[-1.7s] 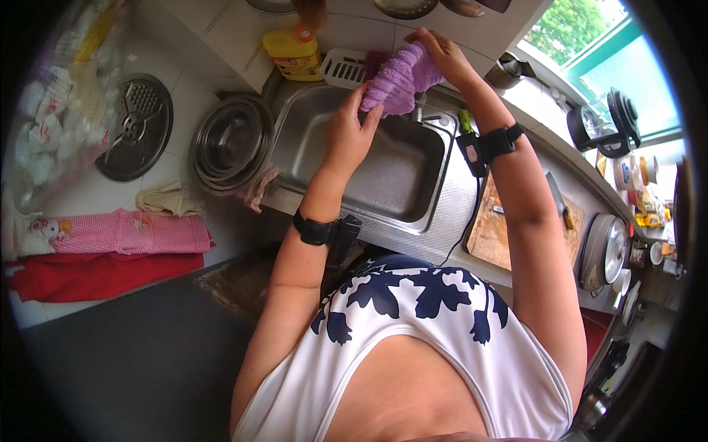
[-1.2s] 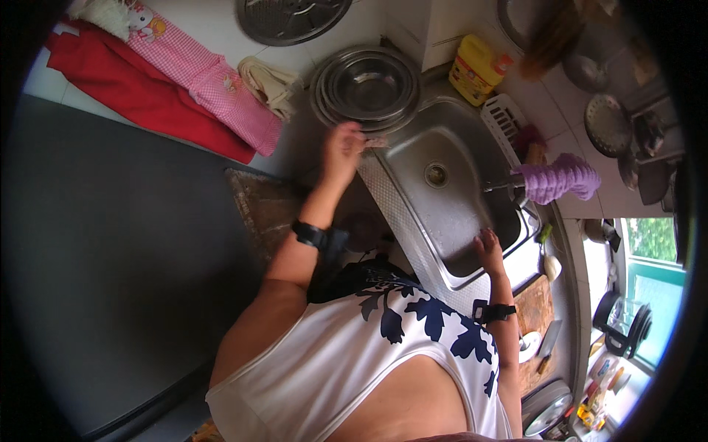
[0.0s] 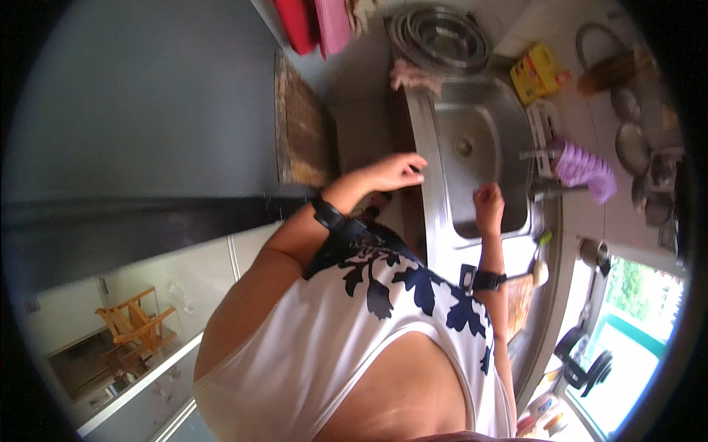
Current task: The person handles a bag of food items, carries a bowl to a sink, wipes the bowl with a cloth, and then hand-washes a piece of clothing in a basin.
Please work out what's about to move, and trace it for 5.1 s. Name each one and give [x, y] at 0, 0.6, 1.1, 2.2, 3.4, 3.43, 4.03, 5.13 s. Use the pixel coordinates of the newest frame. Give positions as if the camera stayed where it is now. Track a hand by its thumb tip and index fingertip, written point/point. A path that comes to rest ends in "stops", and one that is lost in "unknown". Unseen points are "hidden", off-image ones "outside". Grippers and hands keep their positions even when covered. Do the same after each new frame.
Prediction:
clear plastic bag: hidden hidden [184, 304] [184, 304] [184, 304] [184, 304] [182, 315] [161, 311]
left hand: [421, 182]/[426, 167] [254, 280]/[266, 272] [168, 337]/[177, 337] [152, 335]/[153, 333] [183, 316]/[181, 313] [185, 316]/[182, 312] [182, 318]/[188, 315] [168, 292]/[171, 293]
right hand: [476, 197]/[482, 190] [432, 223]/[434, 209] [205, 265]/[206, 262] [134, 281]/[138, 281] [191, 303]/[189, 306] [192, 303]/[190, 306] [178, 303]/[179, 304] [164, 320]/[169, 323]

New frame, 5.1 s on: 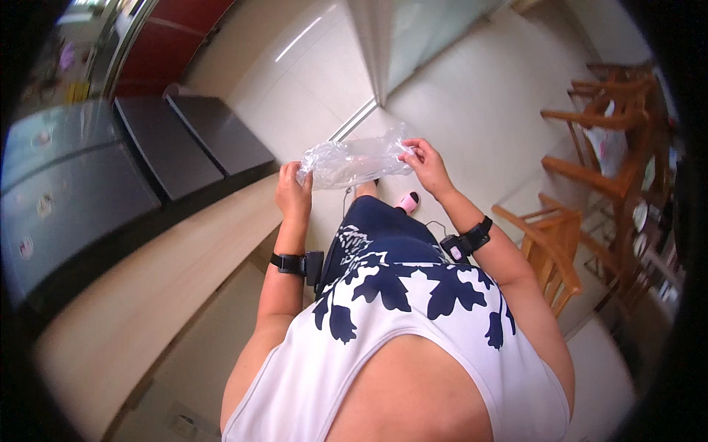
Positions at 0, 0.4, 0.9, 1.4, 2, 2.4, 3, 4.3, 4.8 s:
clear plastic bag: [354, 161] [253, 180] [193, 109] [178, 60] [160, 53] [183, 59] [205, 66] [185, 61] [210, 61]
small purple waste bin: hidden hidden hidden [158, 99] [158, 99] [158, 99] [186, 109] [196, 72] [196, 72]
left hand: [309, 174]/[301, 165] [224, 215]/[217, 207] [179, 138]/[163, 124] [165, 94]/[151, 86] [153, 66]/[133, 68] [177, 60]/[162, 74] [197, 66]/[190, 82] [179, 60]/[176, 75] [213, 52]/[207, 59]
right hand: [408, 157]/[406, 145] [255, 181]/[245, 180] [210, 77]/[201, 75] [174, 30]/[164, 31] [163, 33]/[156, 33] [170, 57]/[170, 61] [197, 95]/[204, 91] [171, 45]/[174, 47] [199, 39]/[197, 40]

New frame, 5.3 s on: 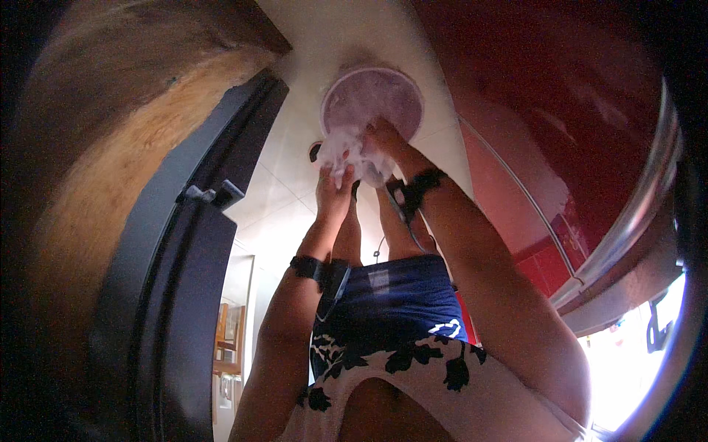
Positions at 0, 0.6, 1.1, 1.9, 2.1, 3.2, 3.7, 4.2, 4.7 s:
clear plastic bag: [360, 138] [375, 120] [372, 124] [374, 117] [375, 113] [382, 132] [383, 146] [398, 168] [390, 175]
small purple waste bin: [372, 108] [372, 108] [372, 108] [372, 108] [374, 108] [381, 131] [382, 144] [397, 166] [390, 172]
left hand: [353, 167]/[344, 154] [353, 143]/[350, 133] [316, 173]/[322, 170] [335, 139]/[309, 115] [343, 135]/[338, 114] [358, 95]/[334, 114] [356, 105]/[346, 119] [331, 170]/[331, 170] [351, 196]/[354, 195]
right hand: [363, 126]/[372, 109] [426, 138]/[434, 133] [438, 143]/[434, 150] [429, 119]/[441, 109] [415, 123]/[430, 99] [423, 90]/[424, 97] [418, 115]/[413, 112] [435, 177]/[437, 182] [435, 183]/[426, 178]

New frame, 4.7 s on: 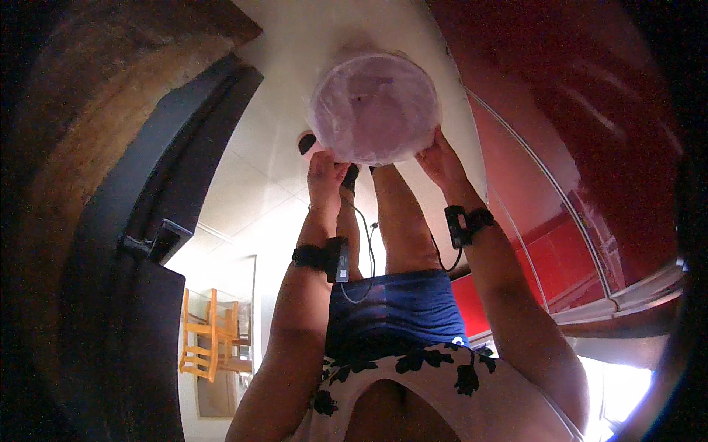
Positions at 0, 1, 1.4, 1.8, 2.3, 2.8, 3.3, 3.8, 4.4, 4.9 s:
clear plastic bag: [374, 109] [359, 111] [349, 76] [349, 76] [349, 76] [349, 76] hidden hidden hidden hidden
small purple waste bin: [374, 109] [359, 111] [349, 76] [349, 76] [349, 76] [349, 76] hidden hidden hidden hidden
left hand: [329, 153]/[334, 152] [321, 150]/[318, 141] [292, 123]/[286, 115] [271, 241]/[280, 212] [225, 403]/[226, 392] [256, 406]/[253, 403] [224, 399]/[222, 397] [216, 397]/[214, 397] [157, 375]/[156, 375] [116, 355]/[116, 355]
right hand: [439, 127]/[426, 122] [404, 122]/[401, 121] [416, 103]/[416, 103] [466, 148]/[460, 144] [510, 292]/[504, 273] [303, 389]/[299, 375] [164, 386]/[164, 375] [131, 370]/[132, 363] [90, 343]/[91, 337] [67, 329]/[67, 324]

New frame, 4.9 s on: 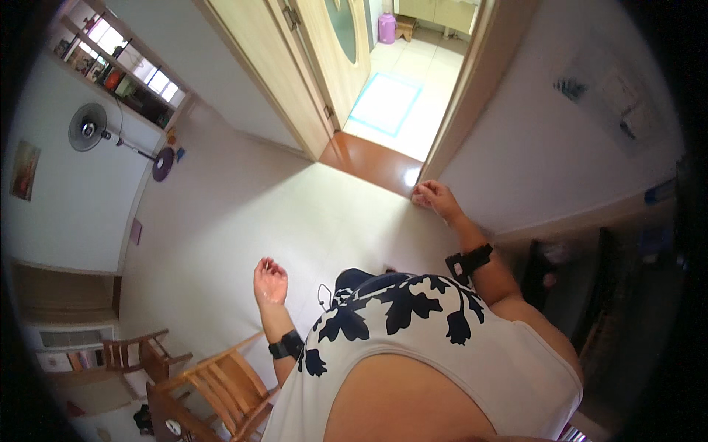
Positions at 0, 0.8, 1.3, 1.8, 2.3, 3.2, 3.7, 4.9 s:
left hand: [260, 263]/[263, 261] [291, 74]/[294, 75] [327, 31]/[330, 31] [372, 0]/[375, 1] outside outside outside outside
right hand: [421, 186]/[417, 187] [407, 72]/[406, 77] [443, 42]/[441, 46] [473, 35]/[471, 39] [489, 15]/[487, 18] outside outside outside

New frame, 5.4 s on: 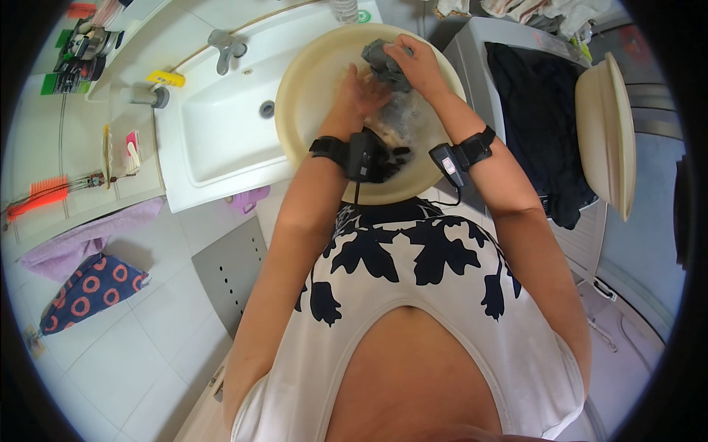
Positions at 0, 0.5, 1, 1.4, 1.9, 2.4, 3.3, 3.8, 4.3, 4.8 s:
grey-green garment: [384, 62] [363, 95] [372, 87] [365, 87] [371, 92] [370, 89] [387, 96] [369, 67] [341, 103] [349, 96]
left hand: [351, 64]/[375, 69] [353, 75]/[364, 75] [354, 68]/[374, 67] [354, 83]/[359, 75] [356, 80]/[370, 77] [356, 79]/[371, 77] [357, 83]/[353, 92] [376, 137]/[363, 141] [328, 77]/[349, 80] [328, 84]/[344, 83]
right hand: [387, 49]/[396, 56] [364, 96]/[367, 90] [377, 76]/[378, 75] [359, 104]/[361, 93] [371, 90]/[373, 82] [376, 86]/[383, 81] [388, 73]/[399, 73] [384, 51]/[391, 58] [334, 110]/[340, 88] [352, 89]/[360, 79]

